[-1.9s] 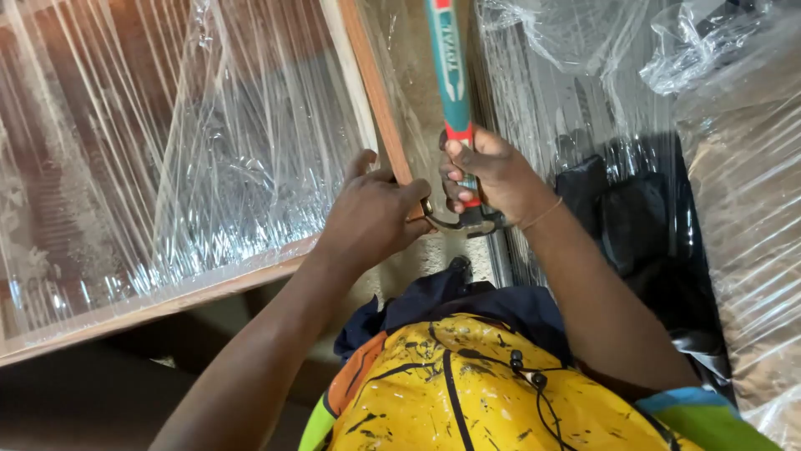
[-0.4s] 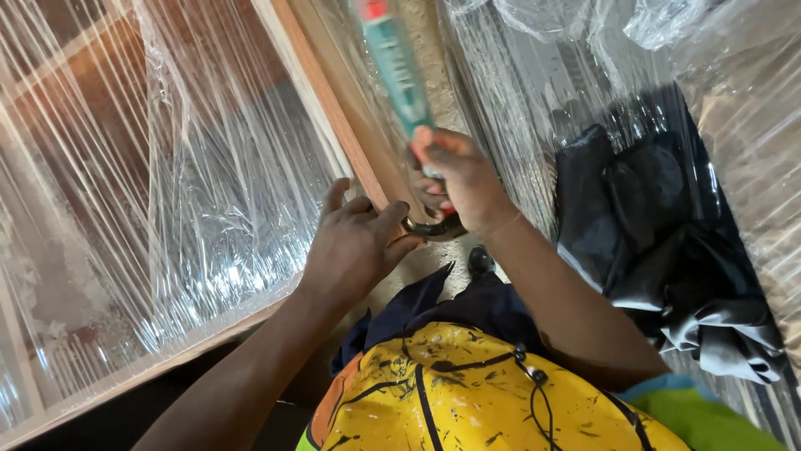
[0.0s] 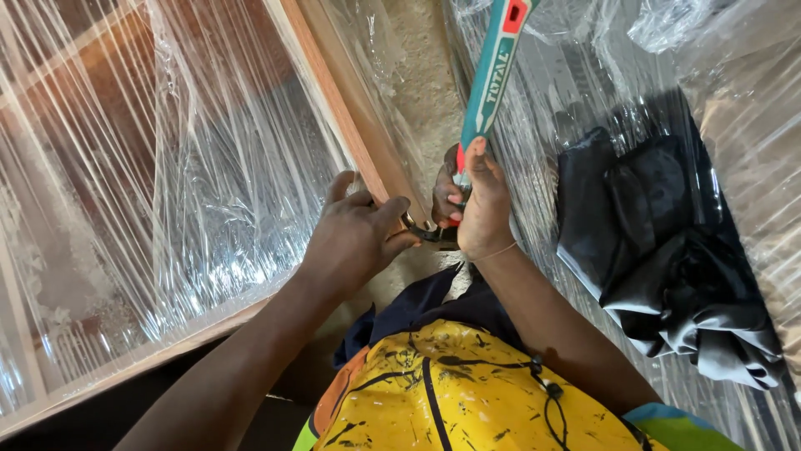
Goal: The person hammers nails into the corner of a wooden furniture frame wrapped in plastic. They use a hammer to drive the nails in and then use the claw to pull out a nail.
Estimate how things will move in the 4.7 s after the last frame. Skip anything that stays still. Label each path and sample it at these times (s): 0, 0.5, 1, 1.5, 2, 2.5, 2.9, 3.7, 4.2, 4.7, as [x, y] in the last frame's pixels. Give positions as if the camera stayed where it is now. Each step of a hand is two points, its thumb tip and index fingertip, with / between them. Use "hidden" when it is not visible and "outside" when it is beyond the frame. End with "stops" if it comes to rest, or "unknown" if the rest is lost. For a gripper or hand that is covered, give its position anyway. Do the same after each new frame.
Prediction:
claw hammer with teal and red handle: [476, 125] [435, 125] [477, 128] [436, 114] [482, 123] [412, 117] [475, 120] [465, 121] [438, 142] [489, 130]
left hand: [421, 244]/[405, 209] [407, 240]/[404, 212] [407, 240]/[404, 214] [407, 241]/[404, 213] [406, 239]/[403, 212] [408, 243]/[402, 213] [407, 238]/[405, 210] stops
right hand: [485, 141]/[455, 172] [440, 117]/[426, 160] [486, 138]/[452, 171] [439, 122]/[431, 160] [490, 139]/[453, 172] [413, 119]/[414, 156] [481, 132]/[451, 169] [472, 139]/[444, 180] [427, 164]/[433, 195] [494, 143]/[456, 175]

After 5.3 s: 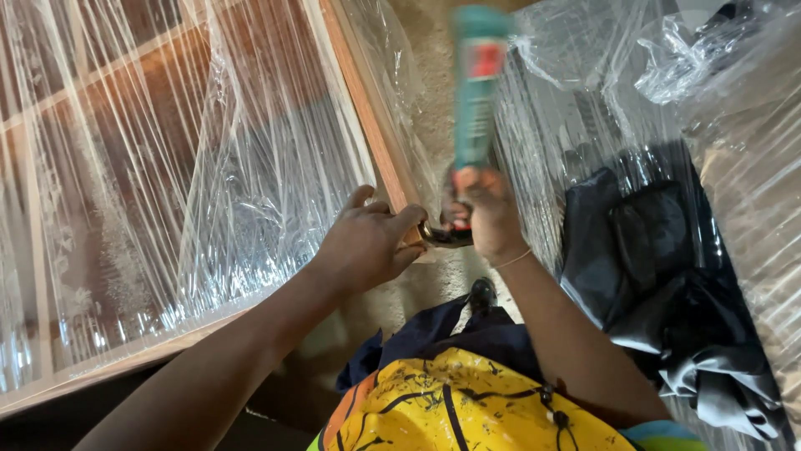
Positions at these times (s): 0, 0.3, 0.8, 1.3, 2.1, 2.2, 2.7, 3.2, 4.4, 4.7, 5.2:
claw hammer with teal and red handle: [472, 144] [463, 142] [442, 143] [476, 164] [528, 170] [516, 168] [490, 152] [509, 158] [556, 307] [525, 269] [488, 255]
left hand: [420, 251]/[419, 222] [426, 249]/[420, 220] [425, 249]/[417, 222] [421, 246]/[417, 227] [435, 223]/[425, 223] [428, 212]/[423, 210] [428, 252]/[426, 228] [419, 253]/[403, 214] [503, 272]/[499, 253] [435, 249]/[447, 242] [436, 237]/[394, 225]
right hand: [463, 167]/[458, 196] [463, 159]/[454, 184] [444, 158]/[435, 175] [473, 166]/[458, 181] [532, 170]/[502, 196] [524, 169]/[493, 203] [486, 159]/[469, 184] [458, 165]/[472, 188] [510, 253]/[510, 274] [485, 218]/[488, 223] [443, 216]/[456, 191]

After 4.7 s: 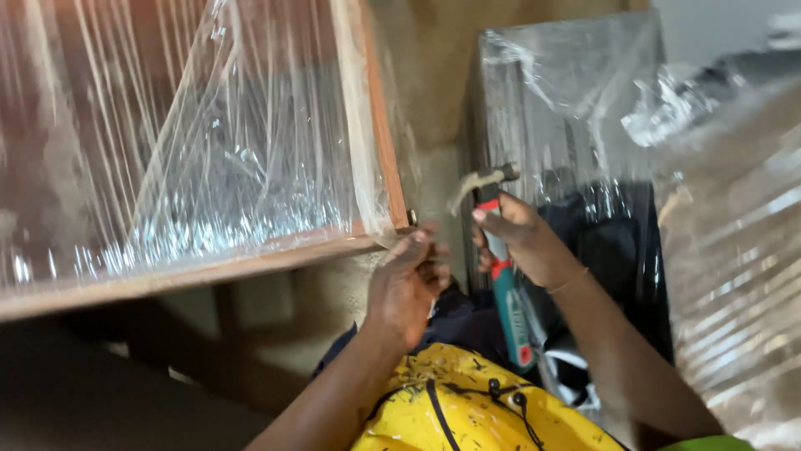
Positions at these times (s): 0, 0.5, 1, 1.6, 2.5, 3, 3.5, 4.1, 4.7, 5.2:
claw hammer with teal and red handle: [503, 269] [470, 251] [492, 227] [468, 254] [481, 239] [490, 227] [495, 218] [471, 243] [494, 218] [494, 216]
left hand: [423, 236]/[435, 231] [427, 223]/[388, 204] [424, 225]/[385, 213] [420, 227]/[386, 213] [420, 225]/[385, 213] [420, 224]/[384, 212] [422, 226]/[385, 215] [418, 223]/[385, 213] [424, 221]/[384, 214] [425, 219]/[385, 215]
right hand: [475, 215]/[475, 220] [436, 205]/[448, 184] [433, 196]/[436, 163] [435, 213]/[460, 188] [432, 194]/[454, 170] [440, 200]/[434, 171] [433, 198]/[445, 160] [428, 199]/[434, 174] [428, 195]/[429, 168] [431, 196]/[433, 164]

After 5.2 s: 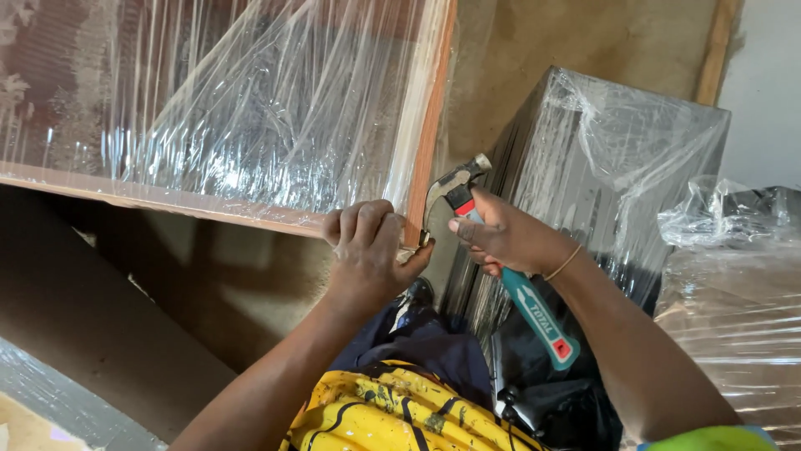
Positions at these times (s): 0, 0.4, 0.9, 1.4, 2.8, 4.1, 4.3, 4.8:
claw hammer with teal and red handle: [504, 267] [512, 263] [507, 266] [466, 298] [504, 283] [502, 271] [494, 275] [486, 261]
right hand: [451, 224]/[463, 190] [458, 223]/[445, 217] [454, 227]/[454, 194] [444, 237]/[438, 226] [444, 232]/[446, 232] [454, 232]/[468, 182] [456, 242]/[475, 189] [457, 246]/[459, 198]

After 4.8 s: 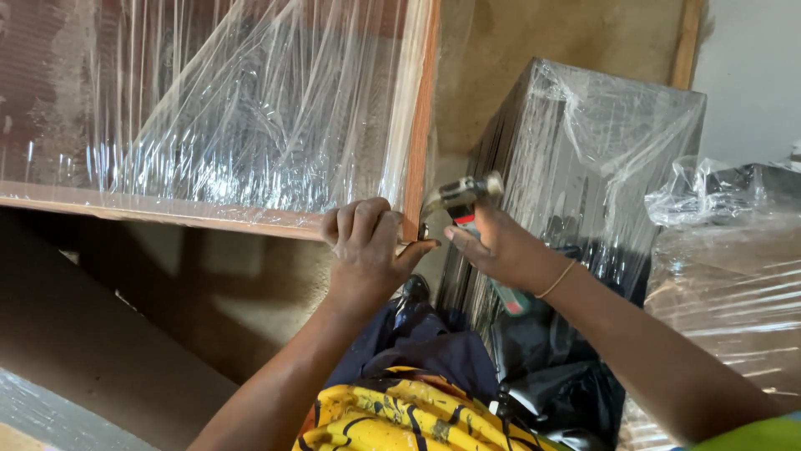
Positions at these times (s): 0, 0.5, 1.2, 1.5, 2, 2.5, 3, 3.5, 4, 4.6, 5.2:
claw hammer with teal and red handle: [486, 251] [453, 266] [490, 242] [456, 254] [443, 250] [465, 258] [465, 228] [464, 219] [469, 225] [464, 244] [472, 236]
left hand: [439, 247]/[397, 226] [427, 241]/[397, 221] [423, 240]/[396, 219] [423, 240]/[399, 218] [422, 243]/[398, 223] [423, 236]/[398, 218] [416, 231]/[398, 217] [422, 240]/[399, 218] [433, 243]/[403, 220] stops
right hand: [457, 237]/[455, 190] [429, 244]/[458, 269] [431, 237]/[470, 260] [424, 249]/[450, 258] [430, 248]/[429, 256] [445, 264]/[463, 257] [432, 242]/[472, 250] [437, 233]/[464, 251] [444, 246]/[479, 255] [438, 238]/[441, 212] [462, 230]/[419, 224]

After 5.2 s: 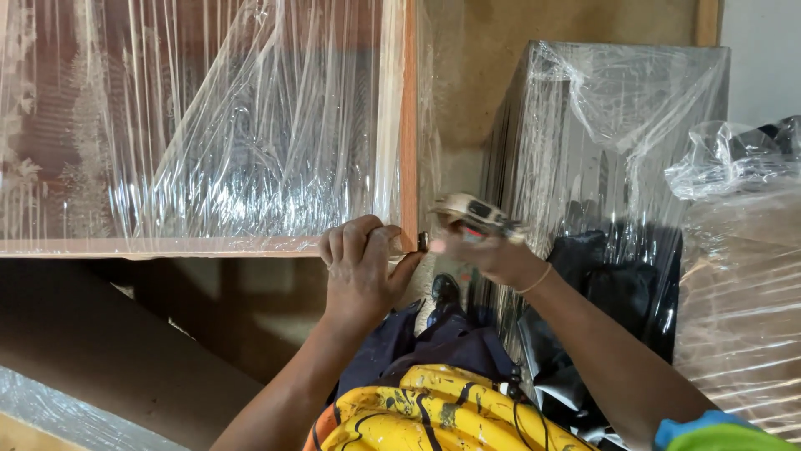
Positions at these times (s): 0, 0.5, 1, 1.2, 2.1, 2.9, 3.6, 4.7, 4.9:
claw hammer with teal and red handle: [473, 238] [462, 228] [455, 243] [444, 233] [447, 231] [446, 222] [489, 259] [446, 380] [436, 390]
nail with round metal cap: [423, 241] [423, 241] [423, 241] [422, 245] [423, 246] [421, 243] [436, 255] [369, 338] [353, 352]
left hand: [426, 252]/[395, 232] [417, 274]/[401, 270] [411, 273]/[418, 259] [416, 265]/[429, 243] [423, 256]/[427, 240] [426, 248]/[424, 254] [449, 254]/[437, 260] [361, 360]/[348, 328] [330, 380]/[335, 337]
right hand: [464, 233]/[417, 233] [440, 247]/[437, 243] [424, 263]/[418, 259] [423, 251]/[450, 263] [423, 261]/[439, 270] [457, 230]/[472, 245] [447, 260]/[451, 250] [406, 332]/[421, 325] [398, 337]/[417, 330]

